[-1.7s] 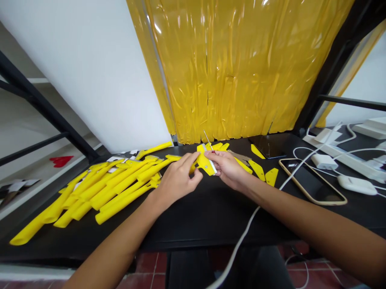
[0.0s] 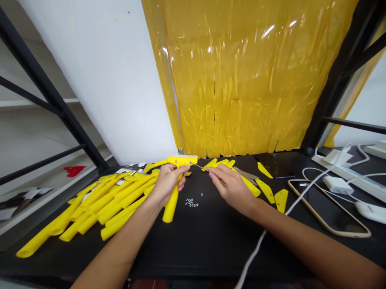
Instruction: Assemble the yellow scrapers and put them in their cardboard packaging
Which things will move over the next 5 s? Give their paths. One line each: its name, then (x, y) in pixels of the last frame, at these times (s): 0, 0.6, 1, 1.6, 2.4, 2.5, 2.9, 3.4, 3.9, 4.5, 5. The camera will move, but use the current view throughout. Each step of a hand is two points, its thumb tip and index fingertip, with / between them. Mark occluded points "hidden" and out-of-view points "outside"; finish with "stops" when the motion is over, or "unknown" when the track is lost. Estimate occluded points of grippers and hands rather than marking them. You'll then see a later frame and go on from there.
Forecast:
right hand: (212, 176)/(205, 173) (211, 181)/(205, 174) (211, 180)/(205, 175) (212, 180)/(205, 173) (213, 178)/(207, 173) (214, 176)/(207, 173) (215, 178)/(216, 174) (210, 174)/(215, 177) (212, 170)/(213, 180) (212, 176)/(211, 185) (212, 176)/(212, 179)

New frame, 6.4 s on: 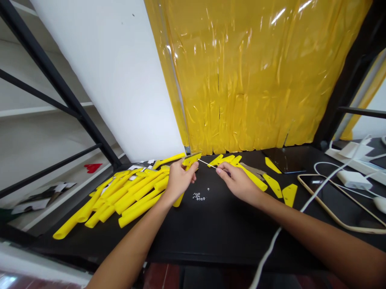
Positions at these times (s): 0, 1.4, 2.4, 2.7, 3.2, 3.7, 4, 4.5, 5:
small screwdriver: (215, 168) (217, 167) (241, 163) (245, 163) (220, 168) (232, 162) (249, 162) (235, 158) (226, 165)
yellow scraper with blade: (185, 176) (192, 167) (156, 179) (158, 179) (162, 177) stops
yellow T-shaped scraper handle: (253, 178) (253, 178) (253, 178) (251, 175) (217, 164) (197, 172) (190, 175) (186, 185) (186, 185)
metal scraper blade: hidden hidden hidden hidden hidden hidden (247, 166) (223, 164) (219, 171)
left hand: (199, 163)/(196, 169) (200, 168)/(202, 155) (164, 172)/(161, 172) (184, 160)/(183, 157) (215, 171)/(218, 163) (203, 154)/(202, 158) (205, 160)/(203, 166) (214, 171)/(213, 173) (216, 175)/(214, 178)
right hand: (218, 170)/(218, 175) (219, 169)/(226, 177) (239, 169)/(247, 171) (242, 169)/(249, 169) (219, 172)/(225, 168) (228, 165)/(232, 163) (251, 171)/(254, 169) (221, 167)/(220, 169) (217, 173)/(218, 171)

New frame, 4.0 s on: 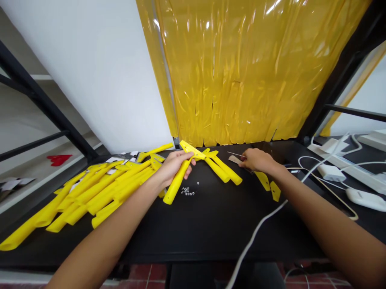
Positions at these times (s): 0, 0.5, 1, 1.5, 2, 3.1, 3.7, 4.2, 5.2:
small screwdriver: (239, 156) (228, 152) (218, 160) (216, 165) (219, 162) hidden (255, 138) (224, 151) (219, 166)
yellow T-shaped scraper handle: (179, 174) (182, 186) (180, 186) (181, 188) (180, 189) (174, 188) stops
metal scraper blade: (236, 161) (215, 159) (211, 166) (210, 171) (205, 168) (200, 163) (201, 165) stops
yellow scraper cover plate: (263, 180) (263, 180) (263, 180) (263, 180) (263, 180) hidden (246, 152) (209, 152) (201, 164)
left hand: (196, 154)/(194, 161) (206, 166)/(204, 169) (207, 171)/(205, 173) (210, 177)/(207, 180) (207, 166)/(204, 176) (203, 167)/(195, 176) (204, 167)/(196, 177) (204, 169)/(198, 177) (200, 169)/(199, 176)
right hand: (241, 166)/(243, 163) (213, 162)/(212, 164) (208, 169)/(209, 166) (207, 174)/(212, 174) (207, 173)/(206, 171) unknown

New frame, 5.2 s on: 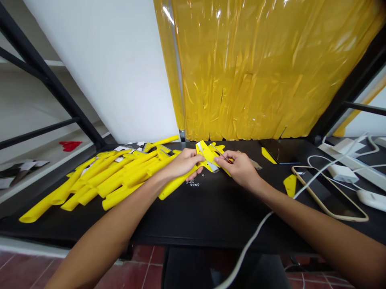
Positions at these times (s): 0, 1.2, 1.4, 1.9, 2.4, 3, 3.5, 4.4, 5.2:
small screwdriver: (226, 158) (221, 160) (223, 159) (207, 173) (208, 174) (215, 162) (216, 162) (214, 163) (220, 156)
yellow T-shaped scraper handle: (182, 177) (180, 177) (181, 177) (171, 170) (172, 172) (182, 180) (182, 180) (183, 178) (195, 166)
metal scraper blade: (209, 159) (211, 157) (212, 158) (196, 152) (201, 153) (207, 153) (208, 153) (209, 156) hidden
yellow scraper cover plate: (209, 154) (204, 155) (205, 155) (191, 152) (196, 155) (203, 155) (203, 155) (204, 156) (210, 158)
left hand: (206, 160)/(205, 167) (213, 163)/(205, 169) (214, 163)/(207, 169) (197, 156)/(191, 161) (200, 156)/(192, 163) (211, 161)/(206, 167) (210, 161)/(206, 168) (210, 159)/(206, 169) (206, 165)/(210, 165)
right hand: (215, 160)/(220, 166) (211, 162)/(208, 164) (212, 162)/(209, 165) (206, 176)/(202, 175) (206, 179)/(206, 180) (209, 165)/(210, 168) (210, 165)/(212, 167) (207, 165)/(208, 174) (213, 158)/(212, 163)

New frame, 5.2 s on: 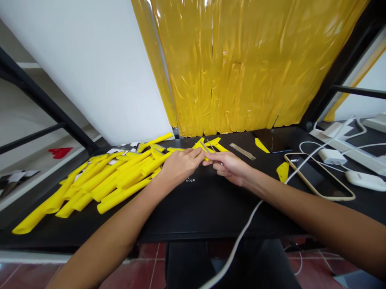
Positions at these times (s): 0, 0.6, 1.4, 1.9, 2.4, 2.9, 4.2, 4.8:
small screwdriver: (212, 150) (203, 173) (205, 165) (210, 146) (210, 149) (212, 149) (214, 159) (215, 156)
yellow T-shaped scraper handle: (188, 161) (168, 153) (169, 160) (181, 171) (182, 176) (183, 177) stops
metal scraper blade: hidden hidden (185, 133) (208, 151) (210, 153) (212, 158) hidden hidden
yellow scraper cover plate: (201, 153) (180, 137) (182, 138) (203, 154) (205, 157) (207, 160) (204, 156) (204, 155)
left hand: (199, 160)/(203, 160) (181, 141)/(182, 138) (184, 141)/(182, 143) (200, 156)/(200, 155) (202, 160)/(203, 160) (203, 163)/(202, 162) (207, 162)/(204, 166) (208, 163)/(204, 166)
right hand: (205, 153)/(205, 158) (205, 174)/(200, 178) (206, 167)/(200, 171) (213, 150)/(205, 147) (212, 154)/(209, 150) (209, 155)/(209, 155) (207, 160)/(205, 156) (206, 157)/(208, 153)

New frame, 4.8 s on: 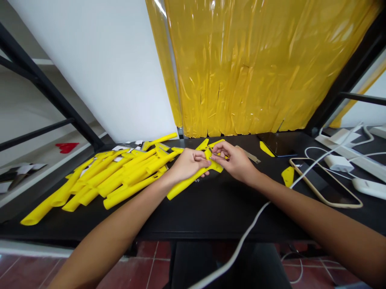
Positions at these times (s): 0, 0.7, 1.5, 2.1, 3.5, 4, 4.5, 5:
small screwdriver: (221, 157) (221, 157) (221, 147) (216, 154) (202, 178) (201, 180) (222, 144) (222, 145)
yellow T-shaped scraper handle: (189, 179) (190, 178) (187, 172) (192, 170) (176, 165) (179, 167) stops
metal scraper blade: hidden hidden (210, 150) (217, 163) (206, 147) (212, 151) stops
yellow scraper cover plate: (210, 156) (210, 155) (207, 152) (210, 161) (192, 138) (196, 144) (197, 144) (201, 145)
left hand: (213, 163)/(210, 167) (214, 163)/(211, 167) (207, 153)/(207, 154) (209, 160)/(202, 165) (196, 149)/(193, 149) (197, 153)/(195, 151) (199, 149)/(195, 153) (203, 152)/(199, 155)
right hand: (212, 158)/(214, 154) (213, 157)/(213, 154) (213, 152)/(215, 154) (207, 161)/(206, 159) (199, 183)/(195, 178) (203, 181)/(202, 180) (217, 149)/(216, 149) (214, 153)/(214, 152)

